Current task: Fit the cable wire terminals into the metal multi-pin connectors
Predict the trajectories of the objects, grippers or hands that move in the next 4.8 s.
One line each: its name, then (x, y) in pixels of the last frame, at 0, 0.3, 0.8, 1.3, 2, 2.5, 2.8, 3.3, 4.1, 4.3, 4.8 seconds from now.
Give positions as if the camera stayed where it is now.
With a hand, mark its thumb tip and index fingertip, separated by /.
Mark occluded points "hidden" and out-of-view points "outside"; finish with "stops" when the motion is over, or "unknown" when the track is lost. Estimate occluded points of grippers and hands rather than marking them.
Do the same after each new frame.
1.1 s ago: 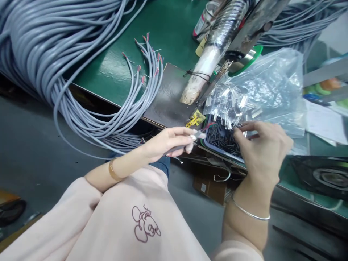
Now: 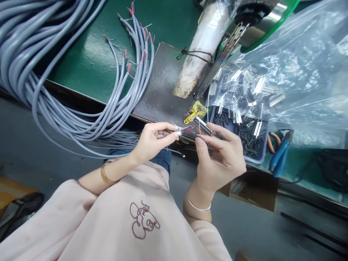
grey multi-core cable: (169, 133) (169, 137) (170, 138) (169, 139) (168, 136) (164, 137) (163, 137) (162, 137) (159, 130) (164, 136) (166, 127)
metal multi-pin connector: (204, 126) (203, 125) (202, 127) (212, 128) (190, 129) (187, 130) (199, 133) (199, 132) (177, 141) (179, 139) (186, 120)
thin solder wire: (199, 128) (195, 126) (195, 127) (204, 130) (181, 123) (182, 137) (185, 136) (183, 132) (192, 128) (198, 122) (201, 111)
left hand: (186, 137)/(181, 134) (189, 139)/(183, 137) (191, 144)/(186, 142) (183, 143)/(186, 141) (184, 142)/(185, 139) (179, 139)/(168, 137) (180, 145)/(168, 140) (182, 142)/(166, 138) (178, 131)/(167, 132) (185, 138)/(173, 139) (183, 127)/(172, 126)
right hand: (196, 136)/(197, 135) (194, 136)/(195, 135) (192, 138)/(193, 136) (201, 139)/(206, 134) (184, 140)/(184, 141) (179, 141)/(183, 138) (196, 144)/(195, 144) (193, 142)/(193, 142) (178, 155)/(176, 155) (177, 148)/(175, 149) (185, 136)/(186, 138)

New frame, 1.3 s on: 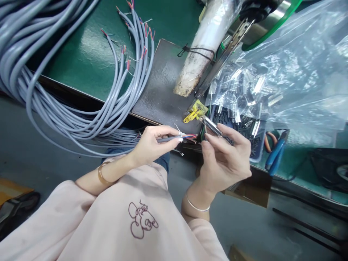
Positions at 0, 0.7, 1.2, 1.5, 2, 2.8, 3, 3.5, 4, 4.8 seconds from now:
grey multi-core cable: (169, 138) (168, 135) (164, 136) (163, 136) (162, 136) (159, 129) (164, 135) (166, 126) (168, 121) (168, 122)
metal multi-pin connector: (212, 127) (190, 128) (187, 129) (199, 132) (199, 131) (177, 141) (179, 138) (186, 119) (188, 116) (189, 115)
thin solder wire: (204, 129) (181, 122) (182, 136) (185, 135) (183, 131) (192, 127) (198, 121) (201, 110) (203, 106) (203, 107)
left hand: (183, 142)/(186, 140) (184, 141)/(185, 138) (179, 139)/(168, 136) (180, 144)/(167, 139) (182, 142)/(166, 137) (178, 130)/(167, 131) (186, 137)/(173, 138) (183, 126)/(172, 125) (186, 118)/(173, 120) (187, 119)/(174, 120)
right hand: (201, 138)/(206, 133) (184, 139)/(184, 140) (179, 141)/(183, 137) (196, 144)/(195, 143) (192, 141)/(193, 141) (177, 154)/(176, 154) (176, 147)/(175, 148) (185, 135)/(186, 137) (186, 129)/(187, 132) (187, 128)/(186, 129)

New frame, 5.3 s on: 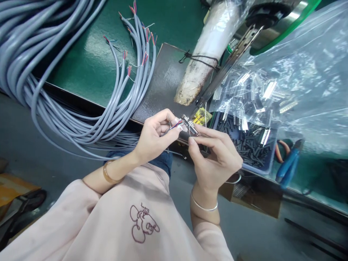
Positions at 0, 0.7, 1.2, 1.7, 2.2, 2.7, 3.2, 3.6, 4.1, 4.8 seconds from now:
grey multi-core cable: (169, 129) (168, 131) (168, 131) (168, 131) (168, 132) (168, 140) (166, 148) (165, 148) (169, 149) (168, 145)
metal multi-pin connector: (190, 125) (189, 124) (189, 123) (190, 122) (188, 126) (189, 143) (183, 139) (182, 138) (180, 158) (180, 153)
thin solder wire: (206, 116) (207, 115) (207, 114) (207, 114) (206, 115) (215, 133) (198, 129) (197, 130) (198, 129) (209, 138)
left hand: (185, 130)/(175, 129) (180, 126)/(175, 131) (180, 127)/(177, 132) (183, 127)/(177, 131) (180, 130)/(175, 134) (180, 145)/(179, 139) (182, 151)/(178, 144) (179, 150)/(178, 150) (186, 156)/(186, 148) (190, 153)/(174, 144)
right hand: (190, 137)/(189, 140) (189, 134)/(187, 136) (187, 134)/(187, 136) (186, 135)/(186, 136) (186, 136)/(186, 140) (231, 154)/(229, 156) (186, 146)/(182, 150) (183, 145)/(182, 148) (184, 149)/(184, 155) (223, 159)/(216, 157)

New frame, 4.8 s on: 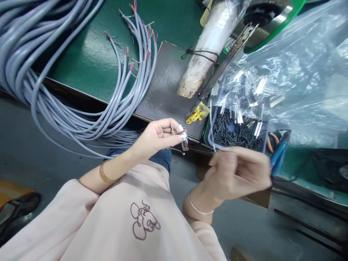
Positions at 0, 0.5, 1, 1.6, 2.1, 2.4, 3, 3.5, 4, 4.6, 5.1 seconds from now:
grey multi-core cable: (173, 136) (171, 136) (172, 125) (172, 123) (172, 123) (171, 126) (172, 124) (172, 123) (173, 121) (168, 131) (172, 136)
metal multi-pin connector: (185, 143) (187, 130) (191, 118) (191, 114) (193, 115) (190, 116) (189, 114) (190, 113) (192, 110) (190, 124) (188, 134)
thin solder wire: (212, 127) (209, 112) (206, 109) (207, 108) (204, 109) (204, 110) (205, 107) (206, 107) (206, 106) (209, 112) (211, 119)
left hand: (195, 142)/(178, 135) (191, 141)/(176, 135) (188, 120)/(176, 122) (185, 116)/(180, 120) (186, 115)/(180, 119) (184, 118)/(178, 121) (185, 117)/(180, 121) (185, 117)/(180, 121) (186, 116)/(183, 118) (183, 131)/(181, 127) (190, 139)/(185, 134)
right hand: (225, 145)/(219, 144) (191, 138)/(194, 140) (191, 130)/(192, 134) (189, 125)/(190, 128) (188, 126)/(190, 128) (189, 127)/(191, 131) (187, 124)/(190, 129) (189, 123)/(192, 128) (190, 121)/(192, 123) (192, 131)/(194, 137) (192, 138)/(188, 128)

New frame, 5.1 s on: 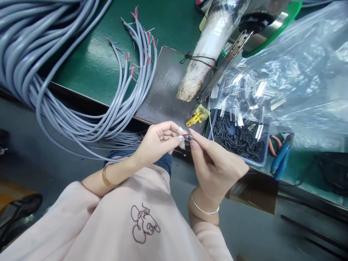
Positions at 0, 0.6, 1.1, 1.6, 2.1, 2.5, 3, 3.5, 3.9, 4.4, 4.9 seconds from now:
grey multi-core cable: (171, 138) (172, 138) (170, 135) (172, 136) (171, 139) (170, 137) (170, 139) (170, 136) (170, 135) (169, 131) (171, 126)
metal multi-pin connector: (188, 137) (188, 136) (189, 133) (187, 134) (185, 136) (185, 135) (186, 134) (192, 136) (191, 132) (184, 124) (189, 116)
thin solder wire: (210, 122) (210, 120) (211, 116) (211, 117) (206, 118) (210, 118) (209, 119) (209, 120) (220, 131) (206, 112) (207, 109)
left hand: (190, 142)/(185, 137) (194, 140)/(181, 135) (192, 135)/(178, 131) (192, 140)/(178, 135) (193, 142)/(178, 137) (189, 141)/(178, 133) (190, 142)/(178, 137) (190, 139)/(184, 134) (190, 139)/(179, 135) (188, 130)/(176, 129) (188, 121)/(177, 122)
right hand: (191, 141)/(187, 131) (190, 140)/(186, 130) (193, 139)/(190, 131) (192, 137)/(188, 129) (187, 140)/(183, 135) (189, 141)/(185, 135) (191, 139)/(188, 129) (188, 143)/(185, 139) (245, 153)/(243, 145) (187, 132)/(188, 136) (193, 127)/(192, 129)

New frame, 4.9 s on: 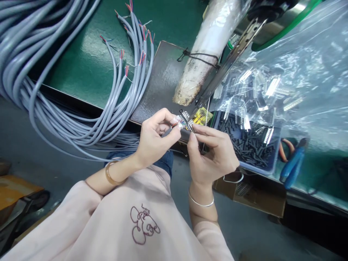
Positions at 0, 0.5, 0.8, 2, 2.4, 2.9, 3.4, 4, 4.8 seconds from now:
grey multi-core cable: (167, 132) (168, 132) (168, 135) (167, 147) (167, 146) (166, 140) (168, 131) (167, 130) (170, 145)
metal multi-pin connector: (186, 121) (188, 121) (188, 125) (188, 142) (186, 143) (185, 134) (188, 121) (187, 119) (189, 135)
thin solder wire: (207, 114) (203, 117) (205, 115) (202, 126) (205, 126) (206, 120) (209, 112) (209, 112) (207, 119)
left hand: (185, 128)/(173, 129) (185, 127)/(176, 129) (185, 135)/(180, 129) (183, 157)/(183, 149) (185, 154)/(176, 145) (183, 142)/(174, 138) (181, 126)/(176, 129) (181, 124)/(176, 127) (182, 141)/(181, 146)
right hand: (191, 133)/(189, 136) (190, 135)/(189, 139) (192, 137)/(192, 140) (184, 148)/(184, 150) (185, 148)/(184, 151) (187, 147)/(188, 150) (192, 135)/(190, 139) (189, 132)/(187, 138) (185, 142)/(187, 149)

